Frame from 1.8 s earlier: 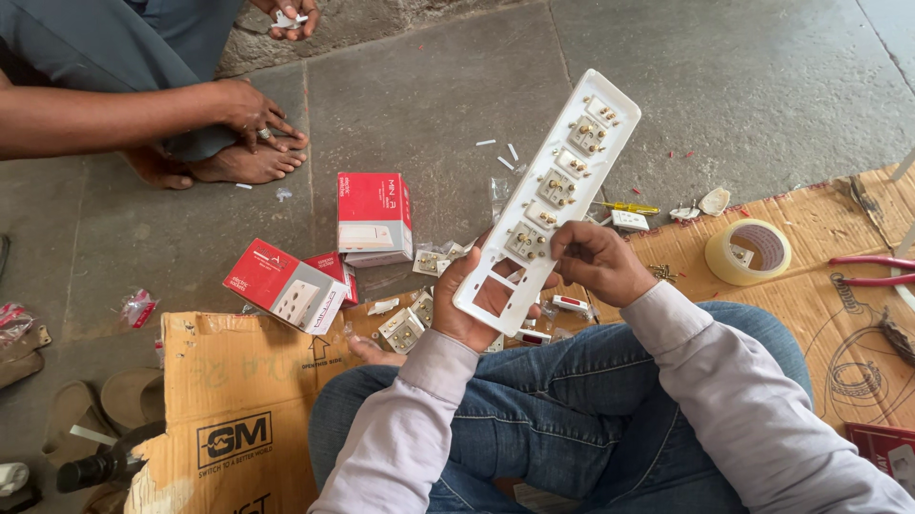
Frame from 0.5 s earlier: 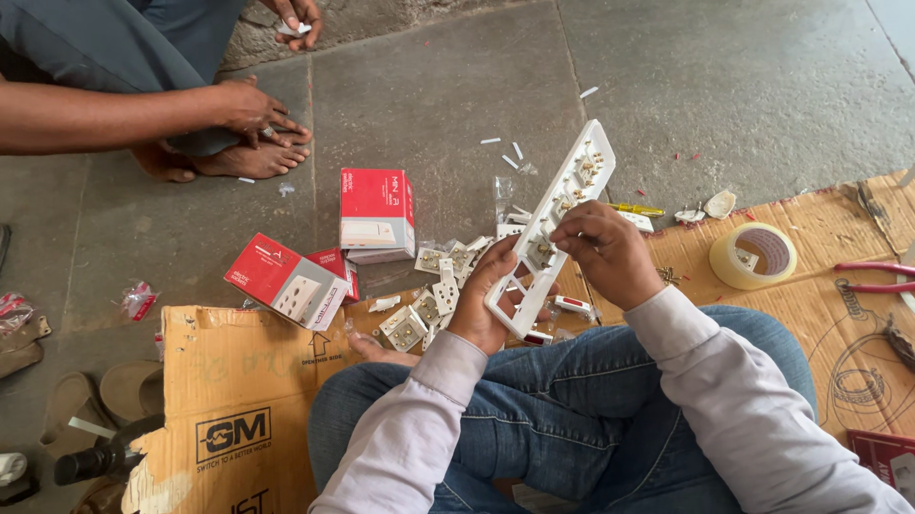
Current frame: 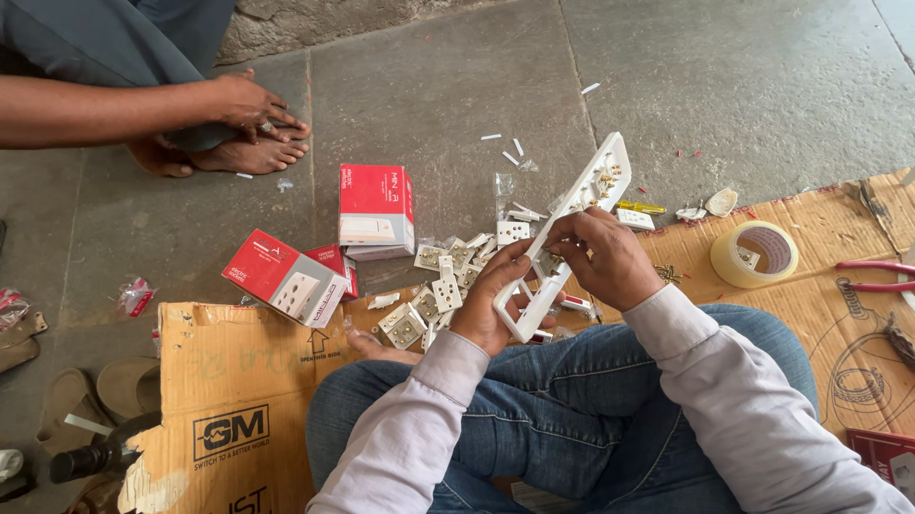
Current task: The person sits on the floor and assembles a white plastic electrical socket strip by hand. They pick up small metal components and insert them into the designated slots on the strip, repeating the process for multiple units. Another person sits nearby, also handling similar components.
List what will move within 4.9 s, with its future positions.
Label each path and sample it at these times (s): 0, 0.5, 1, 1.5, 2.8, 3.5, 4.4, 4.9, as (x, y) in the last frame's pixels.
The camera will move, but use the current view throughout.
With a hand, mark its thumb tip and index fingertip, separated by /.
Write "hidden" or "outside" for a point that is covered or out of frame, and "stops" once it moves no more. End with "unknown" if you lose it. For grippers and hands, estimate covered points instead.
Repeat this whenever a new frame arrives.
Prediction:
white socket strip panel: (563, 236) (560, 236) (554, 237) (553, 238) (506, 184) (509, 194) (499, 182) (499, 188)
left hand: (519, 259)/(536, 242) (516, 257)/(533, 241) (512, 258)/(528, 241) (511, 257)/(526, 239) (484, 250)/(476, 203) (487, 241)/(478, 207) (500, 242)/(470, 197) (498, 242)/(468, 202)
right hand: (558, 246)/(557, 238) (579, 242)/(549, 236) (587, 246)/(544, 238) (573, 242)/(536, 245) (555, 257)/(543, 243) (530, 258)/(531, 251) (654, 263)/(658, 254) (627, 272)/(625, 266)

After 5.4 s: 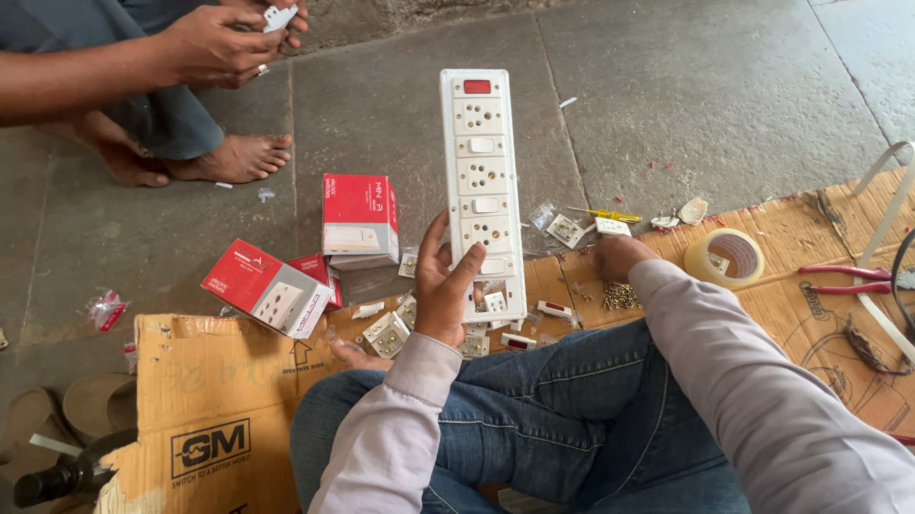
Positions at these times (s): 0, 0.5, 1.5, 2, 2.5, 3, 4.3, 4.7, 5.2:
white socket strip panel: (483, 196) (494, 194) (510, 212) (523, 221) (532, 230) (545, 233) (584, 230) (562, 237) (506, 194)
white rocker switch module: (493, 266) (501, 266) (512, 279) (518, 285) (524, 292) (529, 299) hidden hidden (476, 249)
left hand: (481, 249)/(453, 210) (490, 248)/(462, 209) (493, 253)/(484, 222) (485, 252)/(496, 228) (496, 253)/(503, 232) (498, 258)/(515, 236) (566, 308)/(546, 268) (506, 262)/(514, 257) (440, 247)/(454, 236)
right hand: (602, 269)/(603, 268) (603, 229)/(596, 225) (535, 281)/(536, 273) (549, 269)/(552, 259) (523, 290)/(518, 285) (552, 243)/(569, 225) (626, 202)/(614, 202) (609, 204)/(600, 205) (615, 271)/(620, 263)

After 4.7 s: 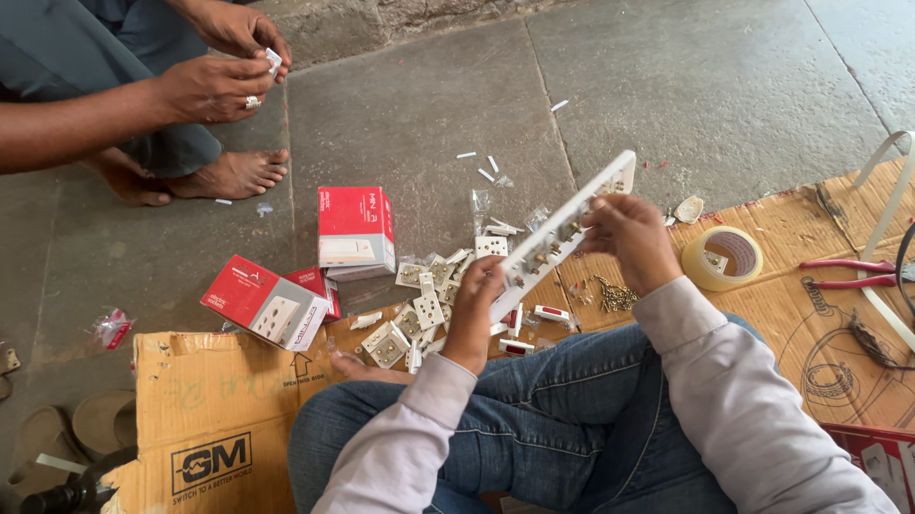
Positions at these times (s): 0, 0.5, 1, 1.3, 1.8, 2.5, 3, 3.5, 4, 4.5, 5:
white socket strip panel: (555, 240) (497, 199) (505, 201) (505, 203) (504, 202) (501, 196) (517, 200) (527, 207) (525, 211) (530, 219) (538, 226)
white rocker switch module: hidden (469, 254) (476, 253) (477, 255) (474, 254) (474, 251) (491, 255) (499, 260) (496, 263) (492, 260) (487, 257)
left hand: (499, 266)/(507, 260) (433, 254)/(448, 242) (441, 251)/(458, 239) (443, 252)/(457, 241) (442, 252)/(455, 240) (434, 248)/(456, 238) (453, 253)/(468, 241) (468, 259)/(481, 247) (462, 258)/(474, 249) (475, 262)/(488, 254) (482, 263)/(495, 258)
right hand: (600, 205)/(592, 207) (613, 271)/(618, 263) (614, 281)/(625, 264) (611, 267)/(623, 253) (608, 259)/(613, 258) (592, 220)/(596, 223) (521, 259)/(516, 253) (517, 269)/(520, 250) (521, 258)/(527, 248) (503, 255)/(516, 237) (508, 256)/(523, 248)

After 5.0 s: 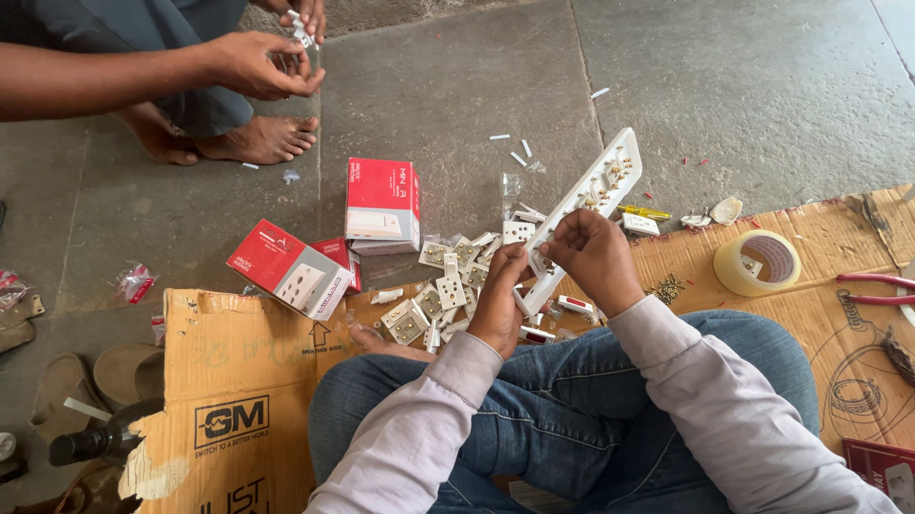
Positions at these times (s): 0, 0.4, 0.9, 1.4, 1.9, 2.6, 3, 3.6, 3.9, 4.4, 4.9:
white socket strip panel: (576, 218) (547, 196) (556, 189) (561, 186) (562, 186) (559, 187) (569, 223) (570, 257) (568, 260) stops
white rocker switch module: (520, 246) (517, 243) (518, 242) (519, 243) (520, 244) (518, 243) (532, 265) hidden hidden hidden hidden
left hand: (516, 251)/(528, 248) (475, 233)/(508, 228) (470, 232)/(510, 230) (472, 232)/(509, 230) (471, 234)/(510, 231) (472, 233)/(507, 230) (498, 244)/(524, 242) (513, 251)/(534, 255) stops
right hand: (542, 247)/(558, 240) (552, 268)/(548, 249) (544, 267)/(540, 258) (546, 267)/(544, 257) (547, 264)/(544, 257) (546, 269)/(542, 258) (551, 261)/(539, 251) (549, 257)/(529, 263) (553, 262)/(528, 269) (553, 259)/(529, 265) (551, 268)/(530, 269)

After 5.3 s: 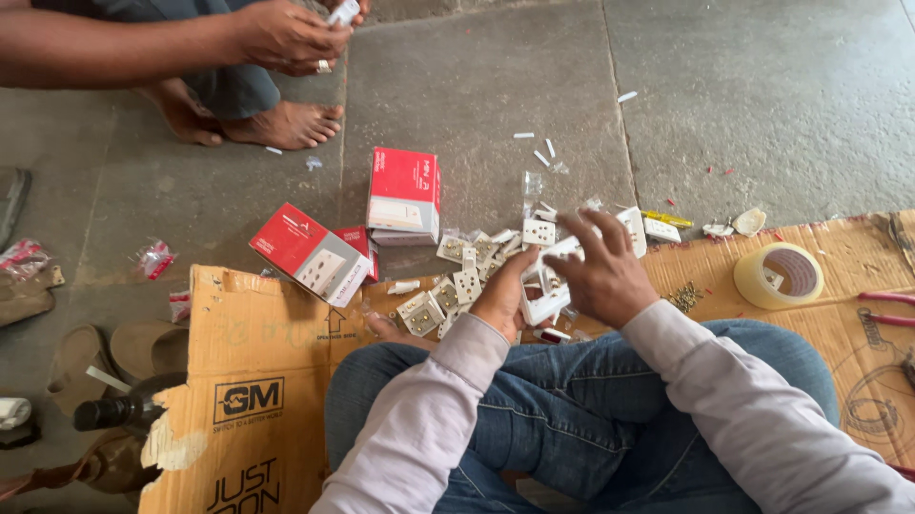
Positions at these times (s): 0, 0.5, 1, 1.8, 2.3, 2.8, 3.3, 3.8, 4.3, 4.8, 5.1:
white socket strip panel: (579, 264) (583, 267) (583, 265) (574, 195) (581, 195) (578, 181) (574, 171) (536, 192) (537, 174) (533, 157) (535, 137)
white rocker switch module: hidden hidden hidden (534, 242) (539, 243) (534, 237) (543, 247) (551, 232) (546, 239) (551, 236) (554, 233)
white square socket module: (661, 230) (661, 230) (661, 230) (661, 230) (661, 230) (661, 230) (653, 228) (654, 192) (563, 270) (564, 267) (568, 257)
left hand: (532, 244)/(552, 256) (531, 248)/(550, 260) (532, 248)/(551, 257) (489, 227)/(526, 225) (493, 230)/(530, 228) (490, 231)/(514, 218) (519, 274)/(545, 196) (544, 253)/(524, 208) (515, 232)/(519, 200) (558, 263)/(524, 195) (558, 261)/(525, 188)
right hand: (565, 266)/(545, 266) (575, 264)/(551, 264) (569, 264)/(547, 268) (564, 272)/(556, 247) (563, 273)/(559, 255) (575, 254)/(568, 245) (637, 244)/(638, 220) (635, 204)/(656, 181) (553, 299)/(552, 246) (549, 295)/(569, 243) (574, 269)/(586, 234)

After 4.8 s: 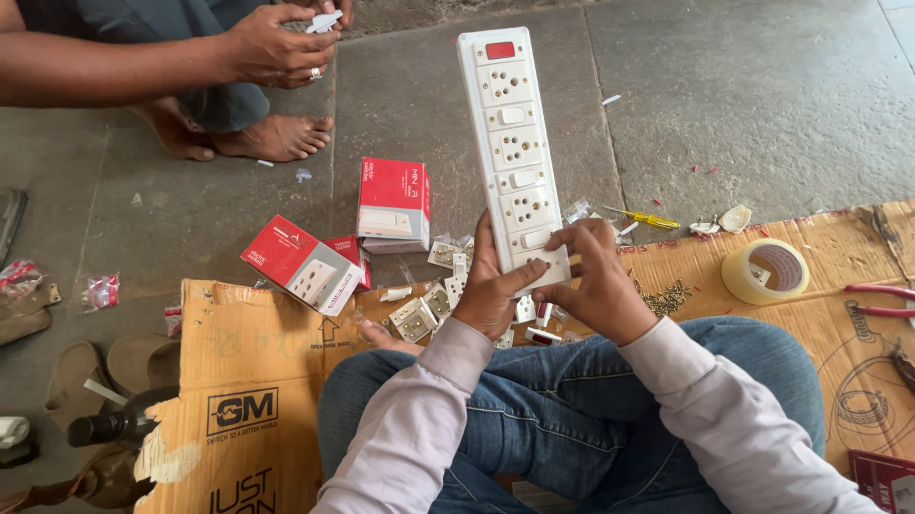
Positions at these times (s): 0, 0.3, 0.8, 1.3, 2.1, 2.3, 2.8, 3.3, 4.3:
white socket strip panel: (513, 161) (514, 142) (500, 148) (503, 151) (527, 154) (518, 158) (509, 155) (516, 165) (537, 181)
white rocker switch module: (535, 238) (537, 235) (525, 233) (529, 232) (541, 244) (535, 239) (535, 235) (541, 239) (553, 252)
left hand: (541, 264)/(507, 199) (542, 262)/(507, 193) (531, 259)/(495, 193) (535, 260)/(500, 195) (543, 267)/(517, 204) (542, 266)/(508, 203) (524, 247)/(503, 201) (526, 245)/(511, 203) (542, 256)/(528, 215)
right hand: (535, 296)/(553, 244) (559, 269)/(569, 235) (637, 267)/(647, 262) (632, 257)/(641, 266) (564, 270)/(585, 276) (626, 235)/(637, 240) (627, 277)/(642, 267) (565, 280)/(557, 270) (548, 279)/(562, 272)

